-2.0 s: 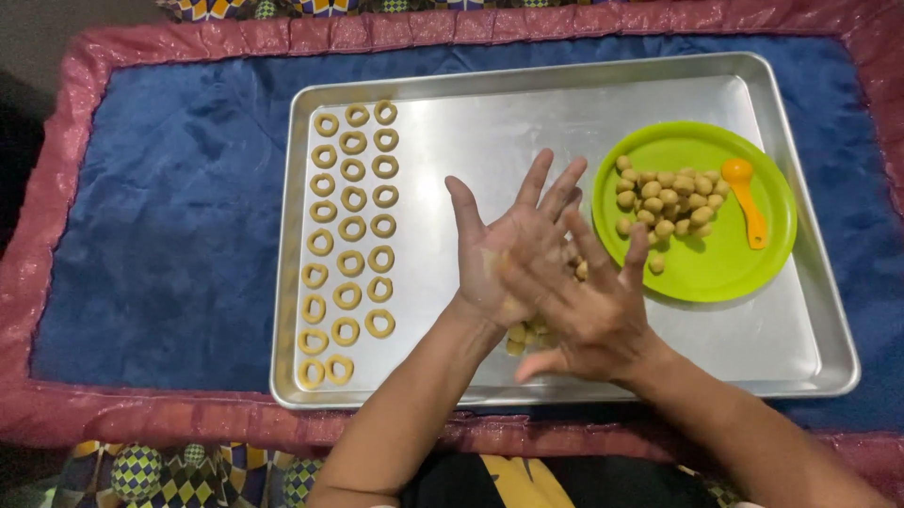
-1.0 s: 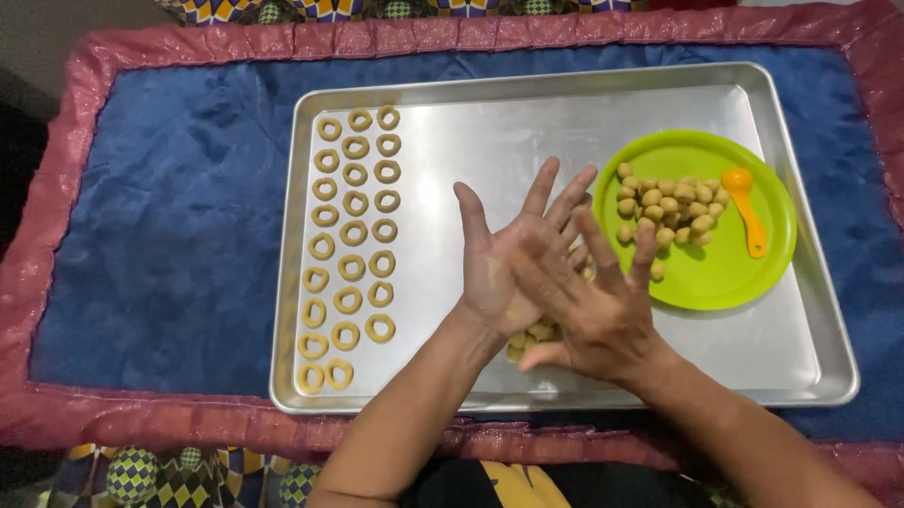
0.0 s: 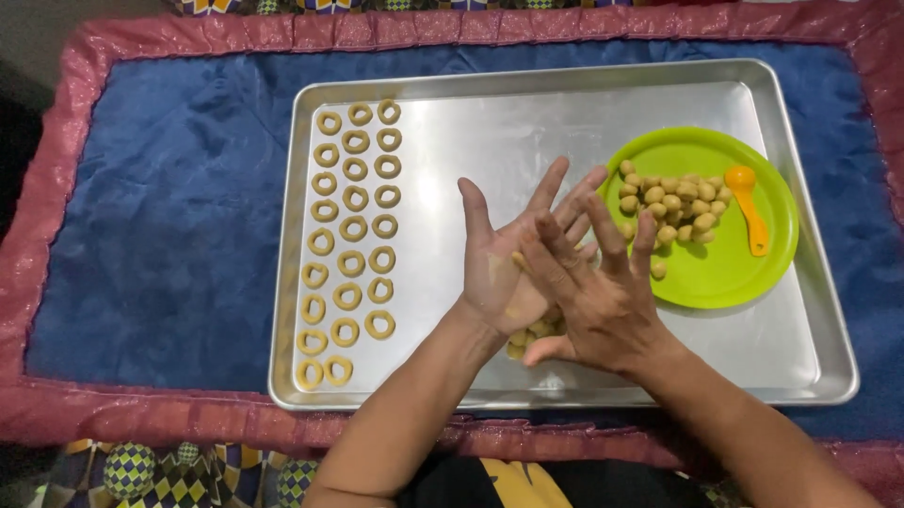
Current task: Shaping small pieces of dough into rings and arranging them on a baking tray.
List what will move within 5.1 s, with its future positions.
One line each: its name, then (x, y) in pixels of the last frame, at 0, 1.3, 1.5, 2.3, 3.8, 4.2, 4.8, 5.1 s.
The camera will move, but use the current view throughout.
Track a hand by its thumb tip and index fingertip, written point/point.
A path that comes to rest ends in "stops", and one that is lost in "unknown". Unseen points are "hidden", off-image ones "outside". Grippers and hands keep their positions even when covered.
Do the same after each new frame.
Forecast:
dough piece shaped into a ring: (521, 262) (529, 259) hidden hidden (584, 213) (563, 224) (581, 244) (584, 238)
left hand: (460, 184)/(570, 156) (465, 183)/(576, 164) (466, 180)/(573, 163) (464, 180)/(576, 159) (588, 218)/(582, 203) (553, 202)/(544, 185) (573, 234)/(578, 214) (571, 237)/(580, 219)
right hand: (519, 368)/(523, 236) (522, 354)/(525, 225) (518, 400)/(496, 281) (513, 405)/(487, 294) (580, 240)/(584, 203) (597, 237)/(591, 215) (599, 222)/(601, 210) (595, 218)/(592, 213)

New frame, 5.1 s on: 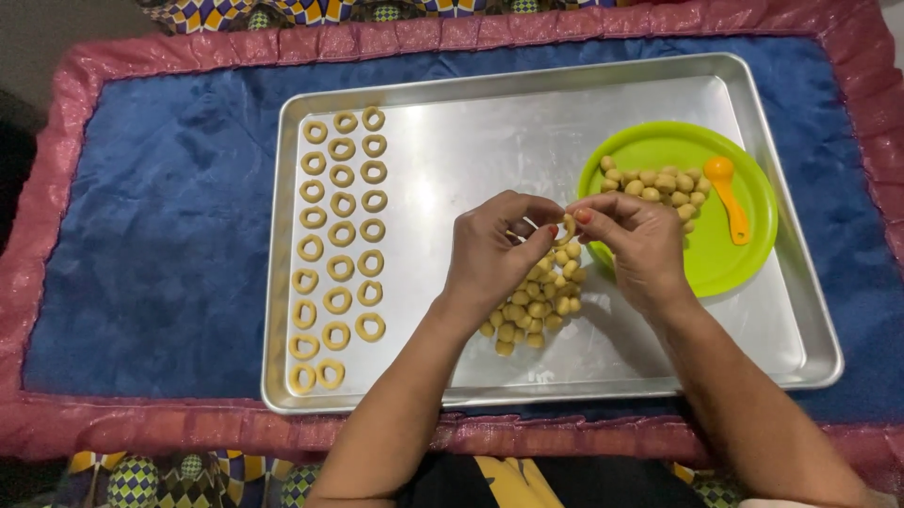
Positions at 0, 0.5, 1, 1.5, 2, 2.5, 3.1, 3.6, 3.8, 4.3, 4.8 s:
dough piece shaped into a ring: (566, 229) (548, 227) (407, 346) (369, 363) stops
left hand: (553, 228)/(561, 210) (539, 232)/(540, 205) (391, 345)/(388, 317) (355, 362)/(351, 338) (334, 290)/(305, 263) (487, 148)/(485, 138) (415, 153)/(482, 125) (402, 184)/(508, 123) (403, 191)/(505, 128) stops
right hand: (577, 210)/(575, 205) (551, 217)/(559, 205) (410, 333)/(408, 328) (377, 352)/(381, 346) (531, 220)/(526, 215) (536, 225)/(531, 217) (528, 249)/(526, 238) (495, 359)/(476, 253) (501, 346)/(496, 220) (494, 349)/(502, 209) (502, 327)/(510, 192)

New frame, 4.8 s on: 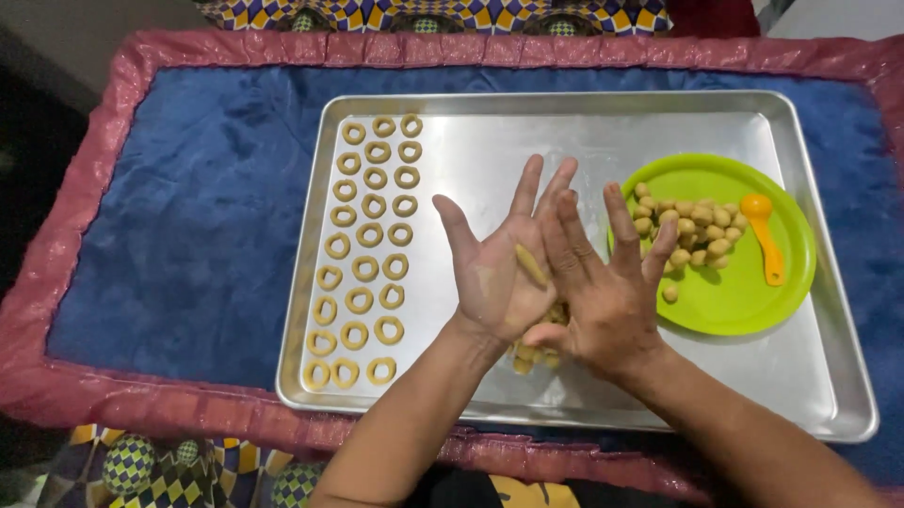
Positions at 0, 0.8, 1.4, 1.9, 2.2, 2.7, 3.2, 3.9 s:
left hand: (438, 199)/(540, 156) (446, 201)/(549, 161) (448, 199)/(555, 166) (459, 196)/(569, 169) (459, 197)/(569, 169) (458, 194)/(565, 167) (468, 193)/(578, 171) (464, 193)/(574, 166)
right hand: (523, 348)/(543, 213) (509, 375)/(522, 251) (515, 398)/(510, 276) (517, 411)/(500, 293) (514, 393)/(511, 275) (511, 392)/(508, 276) (532, 378)/(529, 248) (526, 385)/(518, 266)

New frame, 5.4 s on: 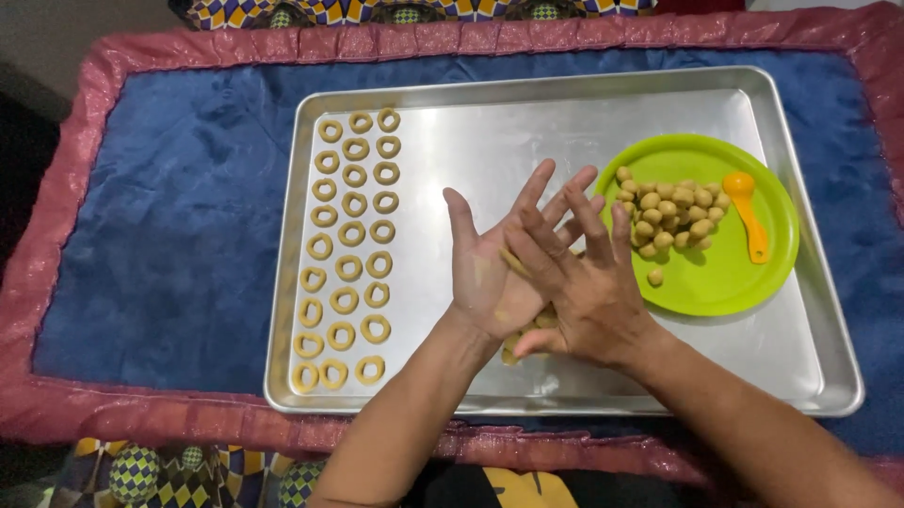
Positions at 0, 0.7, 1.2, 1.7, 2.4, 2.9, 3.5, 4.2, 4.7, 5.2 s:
dough piece shaped into a ring: (514, 262) (539, 251) (559, 243) (565, 244) (569, 246) (576, 221) (565, 229) (580, 238) (571, 241) (456, 168)
left hand: (447, 189)/(555, 161) (445, 189)/(557, 159) (472, 197)/(574, 157) (539, 198)/(581, 162) (562, 206)/(561, 164) (584, 222)/(580, 219) (546, 212)/(541, 192) (560, 232)/(565, 216) (558, 236)/(563, 210) (452, 171)/(442, 157)
right hand: (515, 358)/(506, 235) (519, 370)/(504, 248) (566, 248)/(573, 206) (557, 244)/(563, 226) (560, 238)/(559, 217) (586, 222)/(585, 194) (588, 227)/(582, 208) (586, 217)/(583, 210) (569, 223)/(576, 214) (461, 158)/(462, 153)

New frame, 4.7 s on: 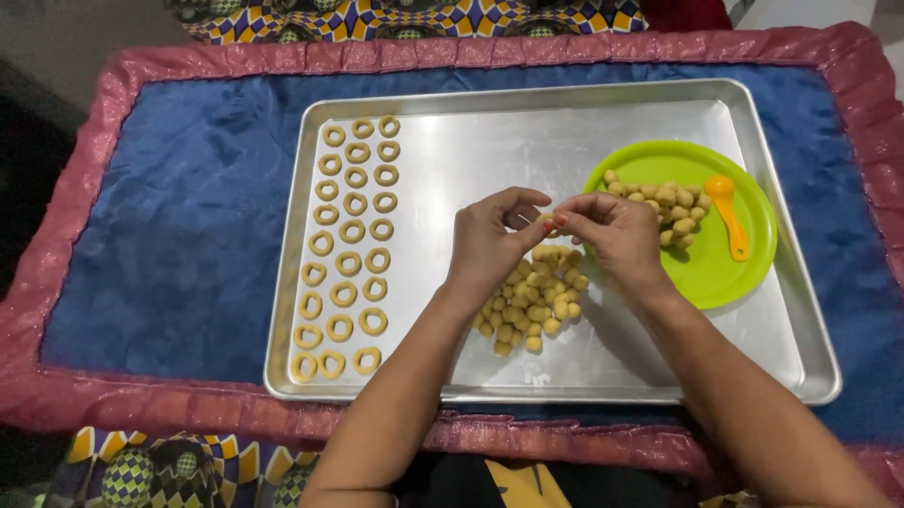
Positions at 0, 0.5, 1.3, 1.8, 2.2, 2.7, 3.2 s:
dough piece shaped into a ring: (551, 224) (449, 165) (409, 131) stops
left hand: (543, 226)/(547, 201) (445, 169)/(436, 156) (404, 132)/(410, 128) (414, 105)/(419, 94) (491, 129)/(505, 118) (412, 178)/(507, 132) (407, 189)/(505, 139)
right hand: (553, 214)/(560, 207) (454, 159)/(455, 154) (422, 129)/(417, 134) (479, 168)/(475, 172) (525, 263)/(516, 262) (491, 326)/(495, 248) (490, 370)/(483, 255)

